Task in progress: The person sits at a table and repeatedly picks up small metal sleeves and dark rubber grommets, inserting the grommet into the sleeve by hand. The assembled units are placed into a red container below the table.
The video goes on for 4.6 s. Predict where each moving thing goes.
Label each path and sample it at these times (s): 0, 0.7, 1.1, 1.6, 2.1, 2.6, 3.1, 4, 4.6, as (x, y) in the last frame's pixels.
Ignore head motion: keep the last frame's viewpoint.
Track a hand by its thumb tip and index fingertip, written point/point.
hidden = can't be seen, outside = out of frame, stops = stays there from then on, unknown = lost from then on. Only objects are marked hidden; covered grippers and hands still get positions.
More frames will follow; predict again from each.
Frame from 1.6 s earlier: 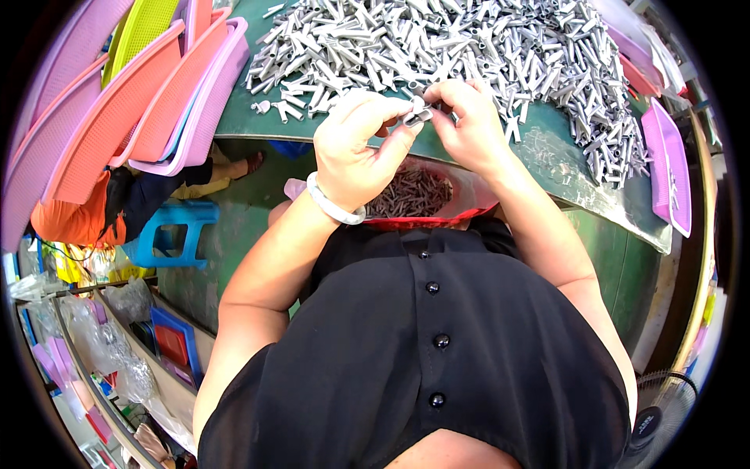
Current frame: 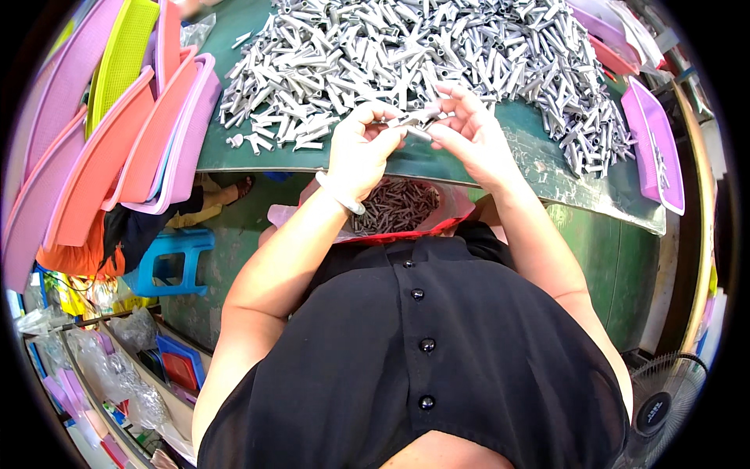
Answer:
grey forked metal sleeve: (414, 122) (429, 128) (434, 137) (425, 151) (419, 165) hidden hidden hidden hidden
grey forked metal sleeve: hidden hidden hidden hidden hidden hidden (438, 115) (406, 138) (410, 183)
left hand: (401, 132)/(396, 112) (410, 144)/(399, 86) (409, 167)/(420, 136) (415, 162)/(412, 140) (408, 175)/(410, 163) (412, 167)/(406, 155) (426, 133)/(434, 106) (398, 142)/(405, 127) (397, 186)/(400, 178)
right hand: (431, 132)/(428, 99) (450, 128)/(434, 117) (456, 128)/(438, 118) (431, 154)/(419, 139) (454, 133)/(450, 113) (445, 131)/(456, 117) (442, 122)/(446, 115) (424, 141)/(425, 130) (437, 90)/(447, 85)

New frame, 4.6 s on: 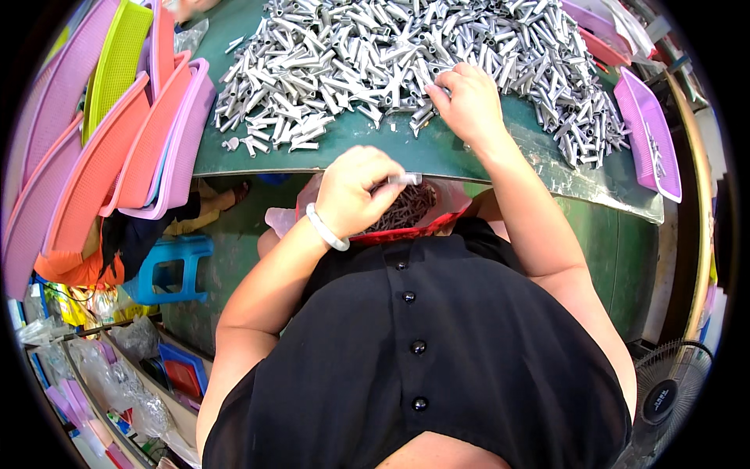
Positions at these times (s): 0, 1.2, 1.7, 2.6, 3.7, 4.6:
grey forked metal sleeve: (438, 88) (395, 167) hidden hidden hidden hidden
grey forked metal sleeve: hidden (418, 108) (439, 98) hidden hidden hidden
grey forked metal sleeve: hidden hidden hidden hidden (433, 76) (425, 108)
left hand: (394, 184)/(396, 175) (391, 174)/(387, 162) (400, 124)/(393, 90) (389, 178)/(385, 166) (396, 136)/(399, 121) (415, 125)/(413, 105)
right hand: (430, 87)/(441, 82) (417, 113)/(419, 103) (433, 98)/(429, 88) (430, 90)/(440, 85) (438, 75)/(434, 66) (446, 108)/(446, 96)

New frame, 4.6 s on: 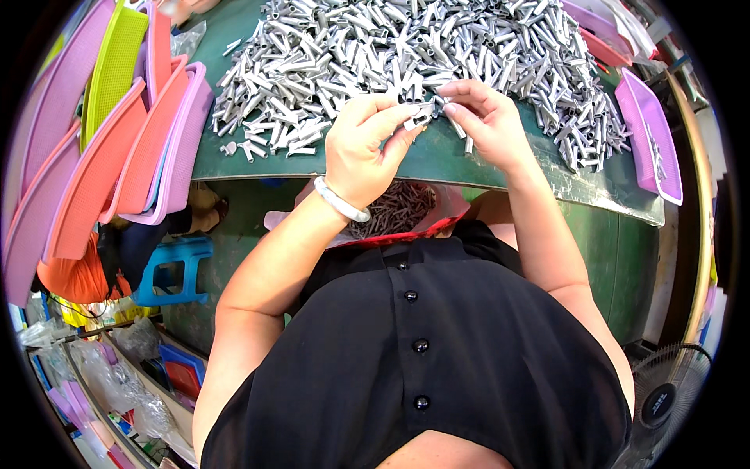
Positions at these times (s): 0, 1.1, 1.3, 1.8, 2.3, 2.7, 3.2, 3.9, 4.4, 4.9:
grey forked metal sleeve: hidden (478, 134) (451, 142) (433, 161) (418, 190) hidden hidden hidden hidden hidden
grey forked metal sleeve: hidden hidden hidden hidden (448, 121) (420, 140) (414, 158) (402, 198) hidden hidden
grey forked metal sleeve: hidden hidden hidden hidden hidden hidden hidden (419, 121) (396, 113) (405, 105)
left hand: (414, 131)/(411, 110) (436, 179)/(433, 154) (452, 160)/(445, 142) (422, 171)/(424, 156) (409, 199)/(405, 185) (421, 157)/(417, 141) (406, 162)/(406, 154) (400, 198)/(394, 192) (389, 126)/(373, 101) (383, 120)/(377, 102)
right hand: (446, 112)/(446, 100) (474, 148)/(479, 135) (454, 160)/(459, 136) (453, 132)/(454, 112) (454, 131)/(455, 120) (430, 151)/(431, 129) (427, 119)/(420, 100) (417, 127)/(417, 112) (401, 122)/(408, 117) (425, 116)/(428, 105)

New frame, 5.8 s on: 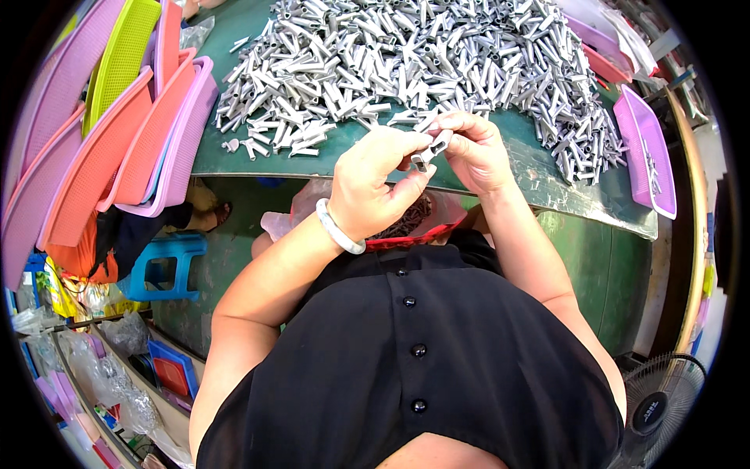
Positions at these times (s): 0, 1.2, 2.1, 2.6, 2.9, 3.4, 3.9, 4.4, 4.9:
grey forked metal sleeve: hidden hidden (429, 122) (427, 115) (416, 118) (413, 118) (403, 191) hidden hidden
grey forked metal sleeve: hidden hidden hidden hidden hidden hidden (426, 113) (410, 130) (387, 147)
left hand: (425, 168)/(428, 141) (393, 215)/(387, 202) (409, 109)/(408, 86) (402, 121)/(416, 103) (411, 127)/(419, 100) (414, 131)/(421, 104) (396, 196)/(399, 177) (400, 143)/(405, 126) (389, 163)/(391, 150)
right hand: (447, 141)/(442, 124) (443, 126)/(440, 114) (440, 130)/(444, 119) (443, 117)/(440, 103) (433, 118)/(426, 103) (436, 117)/(435, 103) (436, 119)/(431, 103) (430, 129)/(417, 108) (424, 138)/(424, 130)

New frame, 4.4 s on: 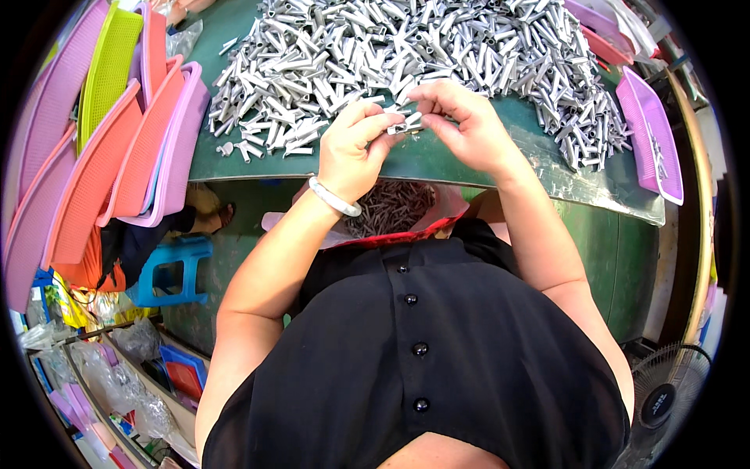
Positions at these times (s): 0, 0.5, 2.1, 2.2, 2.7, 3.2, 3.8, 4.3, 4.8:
grey forked metal sleeve: (405, 123) (383, 142) hidden hidden hidden hidden hidden hidden hidden
grey forked metal sleeve: hidden hidden (401, 181) (399, 202) hidden hidden hidden hidden hidden
grey forked metal sleeve: hidden hidden hidden hidden (393, 118) (405, 136) hidden hidden hidden
grey forked metal sleeve: hidden hidden hidden hidden hidden (404, 95) (406, 100) (411, 174) (407, 170)
left hand: (396, 136)/(400, 119) (386, 158)/(386, 144) (391, 191)/(388, 177) (388, 209)/(383, 199) (391, 145)/(378, 110) (398, 144)/(394, 130) (401, 139)/(389, 125) (396, 133)/(397, 120) (396, 175)/(406, 155)
right hand: (426, 121)/(411, 100) (422, 129)/(421, 121) (421, 115)/(410, 106) (421, 115)/(411, 106) (407, 123)/(404, 116) (416, 111)/(406, 97) (425, 93)/(417, 78) (401, 114)/(384, 107) (417, 101)/(400, 88)

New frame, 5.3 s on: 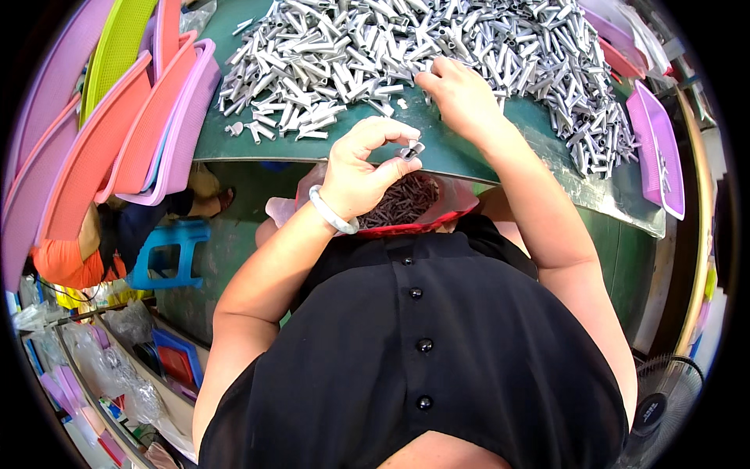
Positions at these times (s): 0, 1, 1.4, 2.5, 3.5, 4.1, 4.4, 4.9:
grey forked metal sleeve: hidden hidden hidden (464, 112) (425, 187) hidden hidden hidden
grey forked metal sleeve: hidden hidden hidden hidden (465, 111) (447, 120) (456, 128) (430, 151)
left hand: (413, 167)/(415, 135) (410, 128)/(416, 109) (412, 134)/(417, 117) (438, 123)/(439, 93) (414, 192)/(414, 182) (445, 115)/(447, 131) (441, 139)/(452, 126) (421, 160)/(434, 144)
right hand: (435, 93)/(421, 83) (429, 126)/(425, 103) (461, 118)/(466, 93) (466, 110)/(467, 106) (476, 111)/(477, 101) (465, 129)/(466, 114) (473, 120)/(475, 110) (476, 110)/(478, 105)

